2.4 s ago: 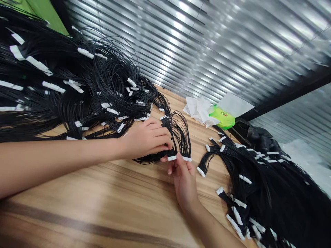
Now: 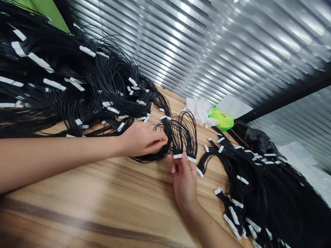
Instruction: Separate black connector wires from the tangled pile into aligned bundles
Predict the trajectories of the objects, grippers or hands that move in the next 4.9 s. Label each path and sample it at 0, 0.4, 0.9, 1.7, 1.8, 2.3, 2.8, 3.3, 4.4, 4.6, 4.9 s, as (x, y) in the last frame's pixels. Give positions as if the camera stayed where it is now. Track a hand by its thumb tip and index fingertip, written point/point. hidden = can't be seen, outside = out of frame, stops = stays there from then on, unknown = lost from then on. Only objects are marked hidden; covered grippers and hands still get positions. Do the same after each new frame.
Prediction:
long black wire harness with white connectors: (149, 158) (149, 158) (150, 158) (152, 159) (151, 159) (151, 160) (158, 153) (156, 158) (153, 159) stops
left hand: (164, 142)/(163, 142) (165, 143)/(167, 141) (166, 146)/(171, 146) (168, 149)/(166, 148) (168, 149)/(166, 148) (169, 153)/(161, 146) (160, 184)/(160, 177) (164, 151)/(169, 153) (169, 151)/(166, 149) stops
right hand: (182, 152)/(178, 158) (183, 151)/(177, 159) (180, 152)/(171, 159) (175, 153)/(168, 161) (176, 153)/(168, 162) (177, 153)/(172, 163) (183, 151)/(178, 163) (182, 151)/(176, 161) (177, 153)/(171, 165) stops

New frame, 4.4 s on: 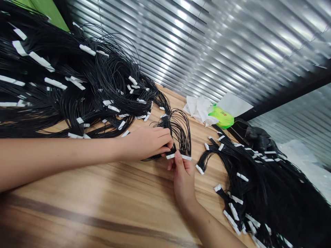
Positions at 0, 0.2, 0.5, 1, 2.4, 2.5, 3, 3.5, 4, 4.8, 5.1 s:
long black wire harness with white connectors: (154, 157) (154, 157) (154, 157) (162, 150) (161, 150) (162, 149) (156, 157) (153, 157) (164, 147) (166, 147) (153, 157)
left hand: (169, 149)/(167, 147) (168, 148)/(166, 147) (169, 147)/(166, 146) (171, 156)/(162, 148) (163, 176)/(157, 170) (166, 167)/(161, 163) (166, 150)/(173, 147) (167, 147)/(165, 145) (159, 189)/(149, 173) (168, 162)/(164, 157) (169, 152)/(173, 149)
right hand: (177, 151)/(172, 162) (178, 150)/(171, 161) (178, 150)/(172, 162) (178, 151)/(172, 162) (183, 148)/(179, 161) (183, 148)/(178, 160) (181, 149)/(174, 160) (175, 150)/(169, 160) (181, 149)/(175, 162) (180, 150)/(173, 160) (180, 150)/(173, 160)

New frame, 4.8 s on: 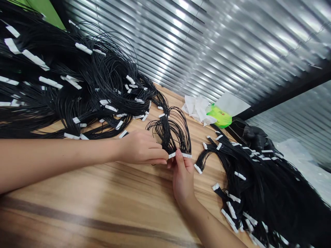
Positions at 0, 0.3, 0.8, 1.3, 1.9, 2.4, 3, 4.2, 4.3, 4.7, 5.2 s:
long black wire harness with white connectors: (164, 147) (151, 157) (148, 156) (152, 157) (162, 147) (146, 155) (139, 158) (131, 171) stops
short black wire harness with white connectors: (178, 122) (179, 122) (179, 123) (176, 126) (177, 123) (172, 131) (165, 139) (174, 126) (173, 126) (173, 126) (172, 128)
left hand: (166, 162)/(162, 157) (167, 152)/(171, 148) (164, 146)/(170, 146) (167, 148)/(163, 145) (163, 182)/(161, 173) (166, 136)/(164, 134) (166, 135)/(168, 135) (165, 142)/(166, 142) (165, 144)/(165, 142) (163, 141)/(170, 143) (167, 146)/(162, 141)
right hand: (178, 149)/(171, 159) (178, 150)/(171, 159) (178, 150)/(170, 161) (174, 149)/(168, 158) (179, 149)/(173, 160) (171, 150)/(165, 160) (162, 155)/(154, 164) (175, 148)/(168, 156) (175, 147)/(169, 155) (176, 147)/(168, 154) (172, 148)/(166, 157)

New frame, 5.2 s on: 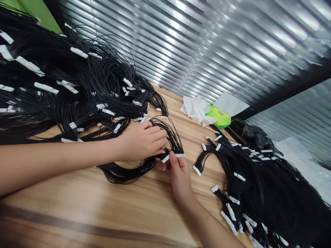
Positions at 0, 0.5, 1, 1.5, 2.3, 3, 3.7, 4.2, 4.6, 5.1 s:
long black wire harness with white connectors: (128, 176) (120, 178) (127, 176) stops
short black wire harness with white connectors: (170, 131) (170, 128) (168, 134) (161, 138) (163, 145) (163, 144) (165, 143) (170, 132) stops
left hand: (165, 150)/(160, 144) (161, 191)/(150, 180) (163, 139)/(161, 137) (160, 149)/(162, 148) (166, 143)/(167, 141) (165, 139)/(162, 137) (164, 144)/(167, 142) (163, 145)/(163, 145) (163, 145)/(165, 145) (165, 152)/(159, 148)
right hand: (171, 151)/(165, 160) (177, 149)/(171, 160) (169, 152)/(163, 159) (160, 159)/(152, 171) (161, 158)/(155, 168) (162, 157)/(155, 167) (163, 156)/(157, 166) (174, 150)/(168, 157) (175, 150)/(167, 158) (176, 149)/(171, 157)

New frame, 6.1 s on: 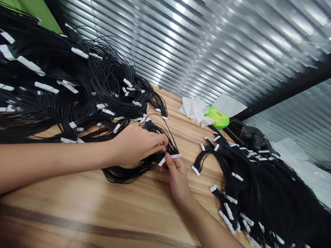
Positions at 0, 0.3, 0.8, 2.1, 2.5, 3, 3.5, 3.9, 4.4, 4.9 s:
long black wire harness with white connectors: (128, 176) (127, 176) (127, 175) (125, 174) (133, 169) (137, 169) (141, 170) (141, 169) (135, 167) (134, 166)
short black wire harness with white connectors: (164, 133) (163, 134) (166, 136) (176, 131) (172, 128) (166, 126) outside (90, 75) hidden hidden
left hand: (161, 146)/(160, 143) (155, 151)/(163, 151) (163, 147)/(162, 145) (161, 158)/(169, 157) (152, 128)/(155, 117) (151, 134)/(157, 122) (153, 142)/(159, 135) (156, 140)/(159, 132) (155, 137)/(161, 135) (158, 137)/(161, 135)
right hand: (166, 153)/(160, 161) (166, 153)/(160, 168) (169, 152)/(161, 159) (181, 147)/(174, 146) (179, 145)/(175, 143) (174, 135)/(176, 138) (118, 35)/(132, 28) (101, 94)/(105, 84) (194, 147)/(189, 152) (236, 177)/(232, 175)

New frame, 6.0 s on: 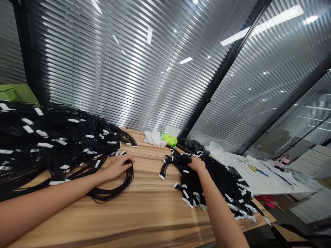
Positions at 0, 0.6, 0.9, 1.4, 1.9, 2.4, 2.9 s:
long black wire harness with white connectors: (114, 193) (114, 193) (115, 193) (107, 191) (98, 195) (101, 192) (103, 191)
short black wire harness with white connectors: hidden (201, 163) (208, 154) (188, 129) (143, 167) (149, 151) (153, 147)
left hand: (131, 163)/(133, 162) (132, 163)/(133, 162) (131, 163)/(133, 162) (119, 164)/(130, 166) (119, 158)/(118, 162) (127, 159)/(130, 152) (137, 161)/(134, 161)
right hand: (188, 161)/(189, 157) (194, 156)/(196, 160) (207, 147)/(205, 146) (184, 120)/(182, 119) (164, 147)/(159, 156) (159, 167)/(158, 162) (156, 164)/(152, 166)

